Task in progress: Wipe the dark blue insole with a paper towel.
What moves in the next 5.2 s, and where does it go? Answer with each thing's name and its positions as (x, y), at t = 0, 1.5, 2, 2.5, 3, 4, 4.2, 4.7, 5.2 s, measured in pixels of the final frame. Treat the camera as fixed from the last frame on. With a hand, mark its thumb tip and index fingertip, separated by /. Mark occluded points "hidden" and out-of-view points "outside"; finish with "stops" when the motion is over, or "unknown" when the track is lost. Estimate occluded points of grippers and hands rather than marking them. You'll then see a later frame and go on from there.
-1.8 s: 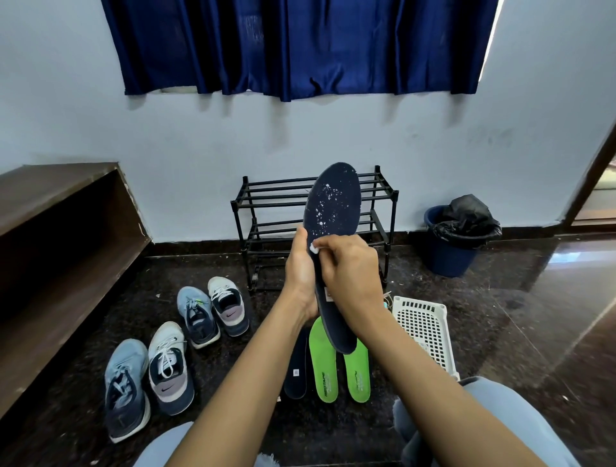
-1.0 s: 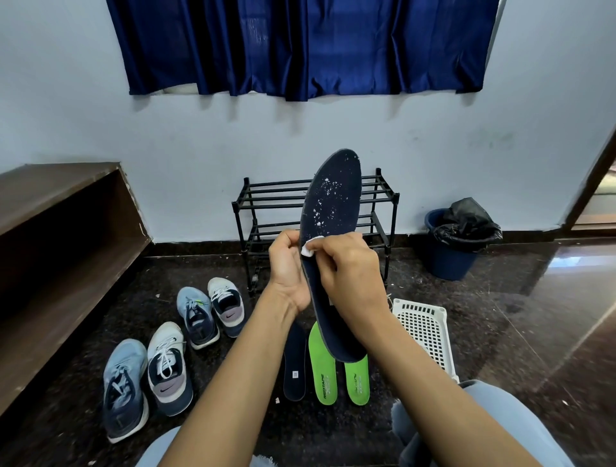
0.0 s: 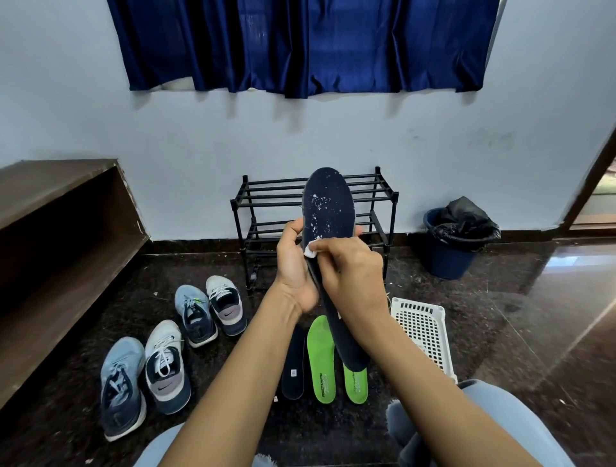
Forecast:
dark blue insole: (330, 262) (328, 268) (323, 264) (323, 268) (320, 270) stops
small white paper towel: (310, 249) (304, 248) (306, 252) (307, 256) (312, 257) (318, 254) (311, 262) (315, 259) (314, 265)
left hand: (310, 221)/(350, 228) (298, 212)/(352, 230) (287, 212)/(343, 227) (284, 215)/(336, 230) (287, 214)/(341, 231) (298, 215)/(343, 234) (290, 216)/(341, 235) stops
right hand: (324, 254)/(313, 245) (315, 250)/(304, 243) (315, 255)/(306, 249) (318, 259)/(307, 254) (323, 260)/(312, 260) (332, 257)/(320, 255) (324, 269)/(313, 270) stops

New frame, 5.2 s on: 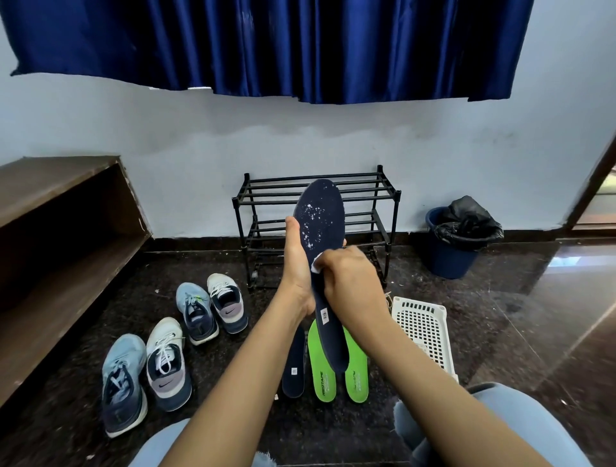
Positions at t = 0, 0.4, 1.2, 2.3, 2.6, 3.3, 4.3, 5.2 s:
small white paper towel: (316, 264) (323, 255) (330, 247) (308, 263) (314, 254) (308, 260) (309, 256) (305, 261)
left hand: (294, 215)/(343, 234) (290, 215)/(341, 229) (293, 217)/(342, 228) (283, 218)/(332, 234) (296, 220)/(343, 235) (284, 218)/(331, 232) stops
right hand: (329, 268)/(317, 269) (337, 261)/(325, 261) (345, 252)/(334, 247) (320, 272)/(308, 265) (327, 258)/(315, 253) (320, 265)/(307, 259) (322, 259)/(309, 253) (317, 267)/(303, 260)

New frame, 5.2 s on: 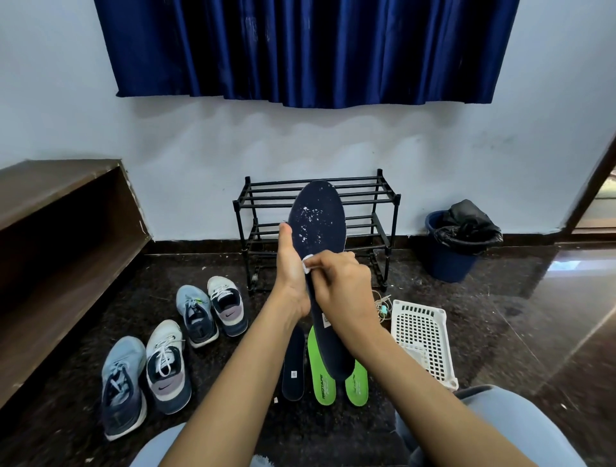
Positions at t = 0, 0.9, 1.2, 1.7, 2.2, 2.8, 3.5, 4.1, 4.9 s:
dark blue insole: (321, 276) (329, 282) (332, 284) (333, 284) (331, 283) (332, 284) (330, 284) (329, 285) (335, 282)
small white paper towel: (306, 264) (312, 257) (317, 252) (318, 253) (318, 257) (324, 252) (324, 253) (319, 265) (335, 247)
left hand: (286, 222)/(331, 237) (298, 226)/(344, 239) (302, 228)/(346, 240) (304, 227)/(347, 240) (303, 226)/(345, 239) (307, 227)/(349, 238) (306, 225)/(349, 238) (303, 227)/(344, 239) (306, 224)/(349, 234)
right hand: (317, 269)/(304, 262) (326, 260)/(311, 253) (328, 256)/(315, 248) (328, 257)/(315, 248) (329, 260)/(317, 254) (336, 257)/(326, 250) (337, 261)/(324, 255) (332, 275)/(320, 274) (351, 255)/(339, 249)

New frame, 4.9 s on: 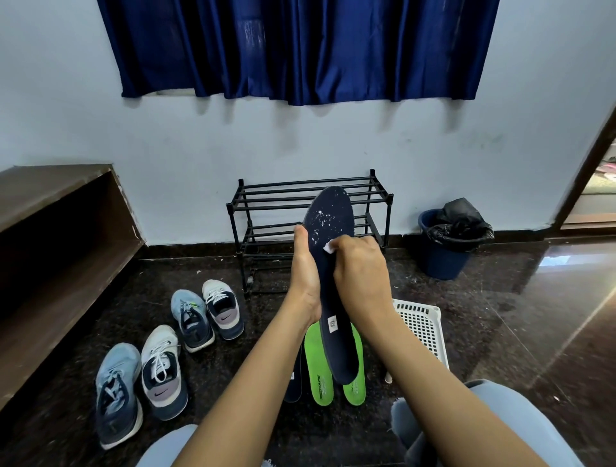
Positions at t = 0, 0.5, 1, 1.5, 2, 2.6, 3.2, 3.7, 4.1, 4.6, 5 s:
small white paper towel: (328, 247) (331, 248) (332, 246) (338, 246) (316, 265) (325, 247) (325, 247) (330, 247) (316, 261) (309, 265) (307, 259)
left hand: (300, 225)/(342, 234) (300, 225)/(342, 234) (300, 228)/(344, 237) (302, 229)/(344, 238) (296, 232)/(338, 243) (304, 229)/(347, 239) (306, 232)/(350, 245) (307, 230)/(352, 245) (298, 232)/(342, 245) (295, 234)/(338, 249) (293, 228)/(337, 239)
right hand: (345, 255)/(333, 250) (347, 253)/(336, 248) (344, 250)/(335, 248) (351, 248)/(340, 243) (331, 267)/(319, 266) (337, 252)/(328, 250) (342, 254)/(330, 251) (346, 248)/(332, 245) (331, 260)/(317, 258) (321, 268)/(309, 262) (318, 267)/(306, 261)

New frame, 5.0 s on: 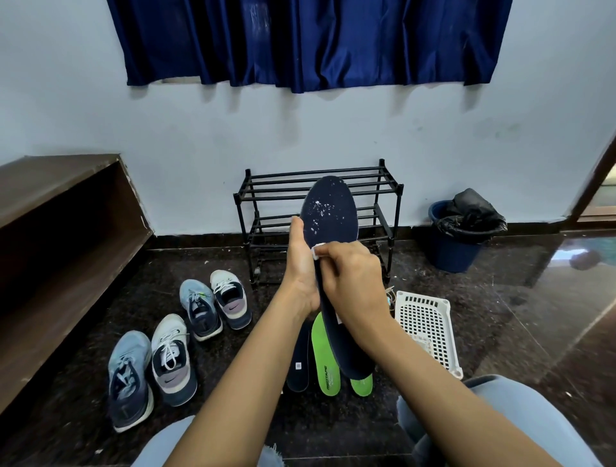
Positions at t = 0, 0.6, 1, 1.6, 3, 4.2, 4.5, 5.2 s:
dark blue insole: (333, 273) (335, 278) (335, 281) (337, 284) (341, 281) (338, 283) (343, 287) (342, 287)
left hand: (301, 218)/(347, 230) (303, 221)/(347, 235) (303, 222)/(346, 240) (305, 227)/(344, 239) (307, 224)/(348, 235) (309, 227)/(347, 240) (316, 230)/(352, 241) (313, 234)/(348, 243)
right hand: (327, 258)/(315, 252) (324, 254)/(312, 247) (321, 259)/(310, 251) (324, 254)/(312, 248) (325, 244)/(320, 241) (321, 252)/(313, 249) (326, 244)/(319, 240) (322, 252)/(315, 248)

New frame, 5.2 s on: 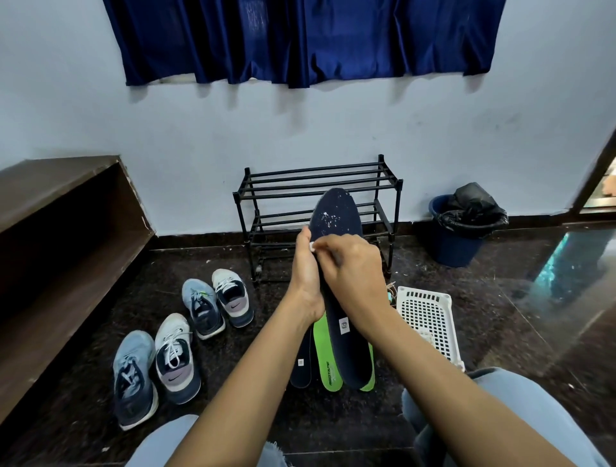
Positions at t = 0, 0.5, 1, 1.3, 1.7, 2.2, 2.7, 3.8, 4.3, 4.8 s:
dark blue insole: (340, 283) (338, 281) (338, 288) (340, 289) (342, 289) (340, 287) (341, 287) (347, 292) stops
small white paper towel: (312, 246) (309, 249) (310, 249) (314, 242) (323, 236) (322, 235) (322, 235) (324, 236) (329, 231) (329, 232)
left hand: (310, 230)/(346, 239) (305, 229)/(340, 235) (305, 233)/(341, 239) (306, 233)/(343, 237) (314, 232)/(352, 239) (312, 229)/(350, 236) (314, 230)/(352, 238) (324, 232)/(359, 241) stops
right hand: (320, 248)/(312, 245) (317, 251)/(310, 247) (319, 251)/(310, 248) (324, 245)/(317, 243) (332, 237)/(326, 235) (331, 237)/(327, 234) (331, 238)/(326, 236) (332, 239)/(325, 234) (336, 235)/(331, 229) (336, 237)/(330, 231)

